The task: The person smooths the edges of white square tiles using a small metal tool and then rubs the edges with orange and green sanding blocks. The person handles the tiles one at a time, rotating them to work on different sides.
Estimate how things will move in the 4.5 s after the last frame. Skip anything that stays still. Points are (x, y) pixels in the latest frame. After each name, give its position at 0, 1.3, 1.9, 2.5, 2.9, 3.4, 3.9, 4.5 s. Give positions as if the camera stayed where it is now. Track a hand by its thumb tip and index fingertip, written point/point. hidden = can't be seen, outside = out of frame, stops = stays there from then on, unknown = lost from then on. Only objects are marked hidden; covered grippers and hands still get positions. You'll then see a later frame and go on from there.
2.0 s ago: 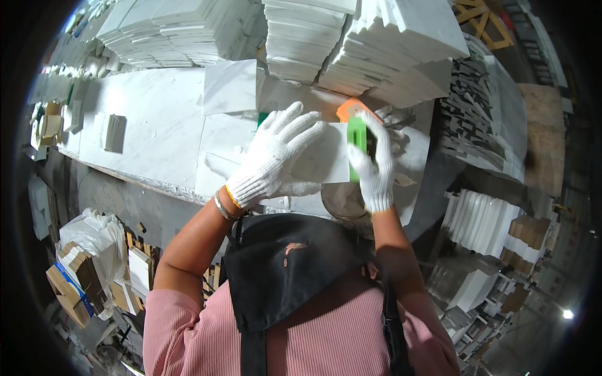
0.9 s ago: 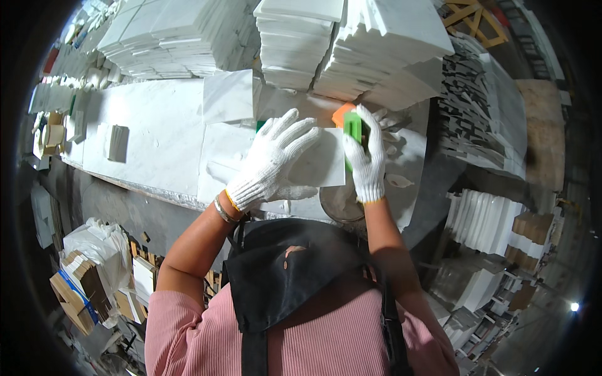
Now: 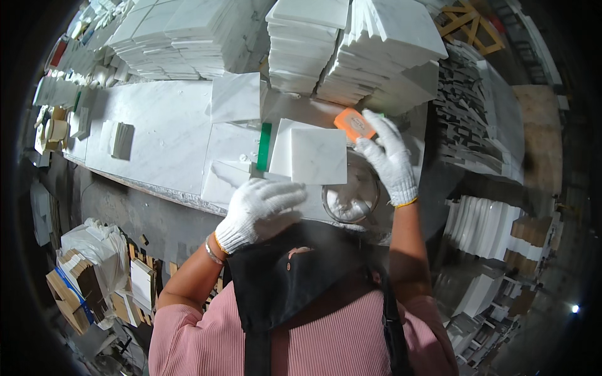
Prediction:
white square marble tile: (319, 156) (325, 161) (294, 184) (287, 195) (195, 186) (221, 185) (225, 172) (249, 185)
left hand: (297, 220)/(303, 200) (272, 190)/(263, 158) (277, 193)/(285, 176) (283, 209)/(281, 191) (180, 198)/(188, 192) (207, 200)/(215, 187) (228, 195)/(231, 181) (229, 214)/(240, 190)
right hand: (358, 142)/(367, 113) (339, 183)/(350, 187) (316, 200)/(326, 200) (283, 167)/(281, 143) (357, 173)/(356, 159) (354, 179)/(351, 165) (344, 181)/(341, 167) (262, 185)/(256, 153)

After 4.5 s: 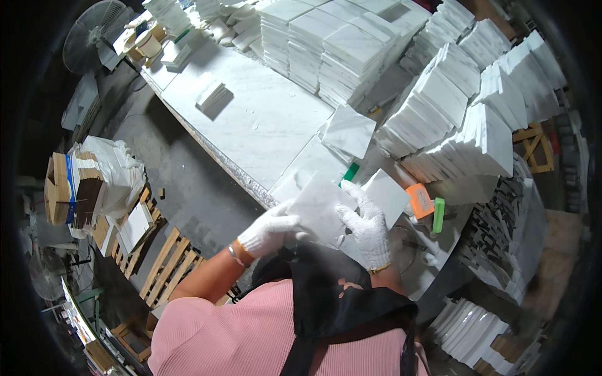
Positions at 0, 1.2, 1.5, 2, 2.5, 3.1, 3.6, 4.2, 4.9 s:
white square marble tile: (323, 207) (301, 195) (309, 198) (309, 197) (319, 198) stops
white square marble tile: (386, 196) (386, 196) (386, 196) (386, 196) (386, 196) (386, 196) (380, 212) (378, 229) (377, 215)
left hand: (301, 221)/(312, 207) (273, 206)/(257, 179) (321, 221)/(307, 171) (308, 211)/(311, 175) (321, 212)/(327, 180) (348, 217)/(350, 195) (335, 212)/(341, 203) (344, 216)/(359, 215) (348, 207)/(356, 211)
right hand: (336, 212)/(342, 185) (378, 241)/(383, 219) (384, 245)/(389, 223) (399, 250)/(409, 231) (381, 207)/(405, 180) (400, 216)/(406, 199) (392, 222)/(401, 209) (395, 228)/(399, 212) (375, 261)/(399, 227)

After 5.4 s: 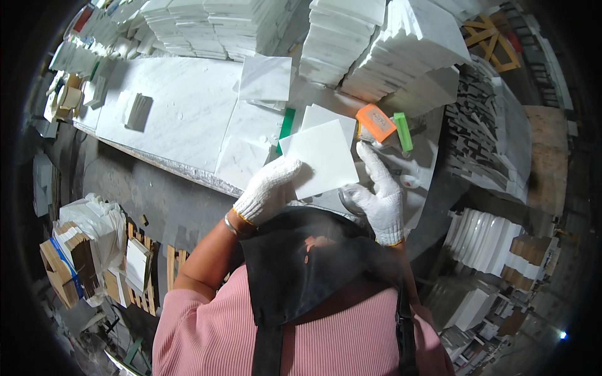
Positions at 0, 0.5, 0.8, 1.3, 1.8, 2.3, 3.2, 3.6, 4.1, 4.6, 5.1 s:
white square marble tile: (320, 159) (338, 163) (338, 166) (337, 169) (332, 172) (332, 178) (333, 185) (342, 201) (342, 203) (337, 196) (339, 195)
left hand: (293, 163)/(305, 160) (316, 178)/(319, 187) (320, 182)/(329, 188) (313, 180)/(321, 175) (310, 175)/(320, 164) (309, 180)/(316, 167) (316, 178)/(324, 170) (328, 194)/(335, 188) (327, 188)/(332, 186) stops
right hand: (342, 188)/(362, 144) (343, 183)/(350, 166) (344, 185)/(355, 164) (354, 186)/(353, 173) (353, 192)/(349, 189) (360, 173)/(360, 158) (356, 180)/(358, 171) (393, 201)/(396, 192) (376, 208)/(382, 201) (384, 206)/(383, 198) (380, 200)/(378, 193)

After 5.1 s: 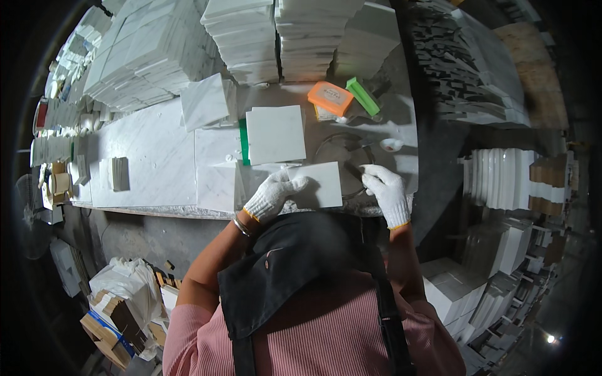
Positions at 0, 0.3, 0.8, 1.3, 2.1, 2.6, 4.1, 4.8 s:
small white squeeze bottle: (391, 145) (391, 145) (391, 145) (391, 145) (391, 145) (399, 152) (370, 177) (401, 169)
right hand: (365, 175)/(362, 168) (370, 179)/(367, 168) (372, 180)/(369, 168) (371, 182)/(367, 172) (379, 169)/(388, 165) (389, 157)/(393, 147) (363, 187)/(369, 171) (395, 173)/(399, 164)

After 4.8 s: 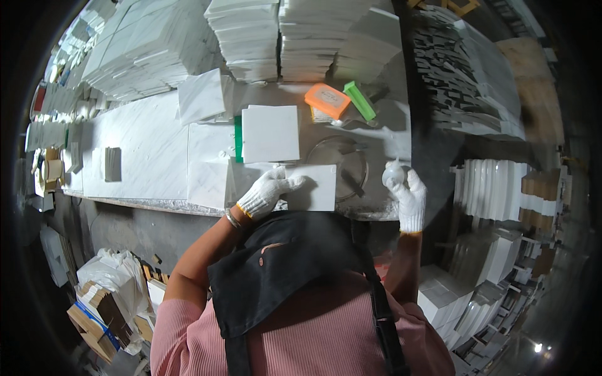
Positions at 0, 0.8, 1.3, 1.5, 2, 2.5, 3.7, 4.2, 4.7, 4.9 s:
white square marble tile: (311, 188) (309, 187) (309, 187) (308, 187) (309, 188) (302, 182) (274, 148) stops
small flat metal blade: (353, 183) (353, 183) (355, 176) (352, 175) (348, 175) hidden (329, 153) (304, 153) (301, 150) (304, 146)
small white squeeze bottle: (394, 175) (385, 157) stops
left hand: (297, 181)/(302, 182) (294, 183)/(293, 186) (299, 181)/(300, 185) (297, 180)/(295, 187) (296, 183)/(298, 183) (295, 184)/(295, 184) (279, 139)/(283, 105) (276, 180)/(268, 128) stops
right hand: (388, 179)/(392, 170) (364, 185)/(372, 177) (359, 181)/(359, 174) (357, 181)/(356, 175) (364, 185)/(363, 173) (349, 185)/(349, 180) (347, 163)/(343, 147) (323, 162)/(318, 147) (316, 166)/(312, 147) (322, 161)/(316, 143)

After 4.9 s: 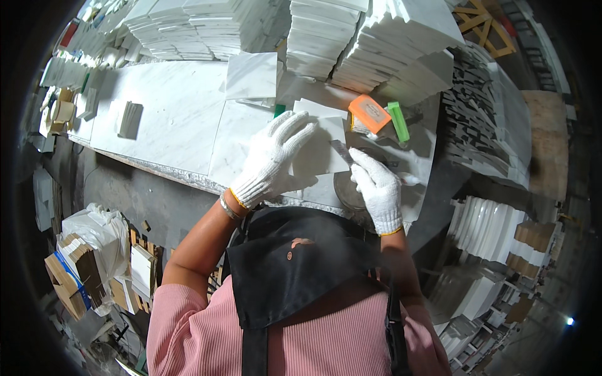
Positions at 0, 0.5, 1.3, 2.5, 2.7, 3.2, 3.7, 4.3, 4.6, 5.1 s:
green sanding block: (398, 122) (398, 122) (398, 122) (398, 117) (417, 127) (360, 148) (373, 167) (367, 155) (367, 155) (367, 162)
white square marble tile: (319, 147) (317, 147) (318, 139) (325, 140) (322, 143) (324, 144) (331, 153) stops
small flat metal blade: (343, 152) (312, 185) (371, 201) (371, 201) (371, 201) hidden hidden hidden hidden hidden
left hand: (307, 178)/(314, 125) (300, 185)/(310, 127) (317, 172)/(332, 124) (324, 175)/(335, 121) (321, 175)/(327, 118) (323, 172)/(329, 120) (327, 177)/(343, 131) stops
right hand: (355, 170)/(353, 151) (333, 195)/(327, 180) (412, 143)/(420, 131) (390, 124)/(401, 105) (407, 119)/(415, 100) (359, 141)/(362, 122) (371, 155)/(374, 134) (364, 149)/(374, 130) stops

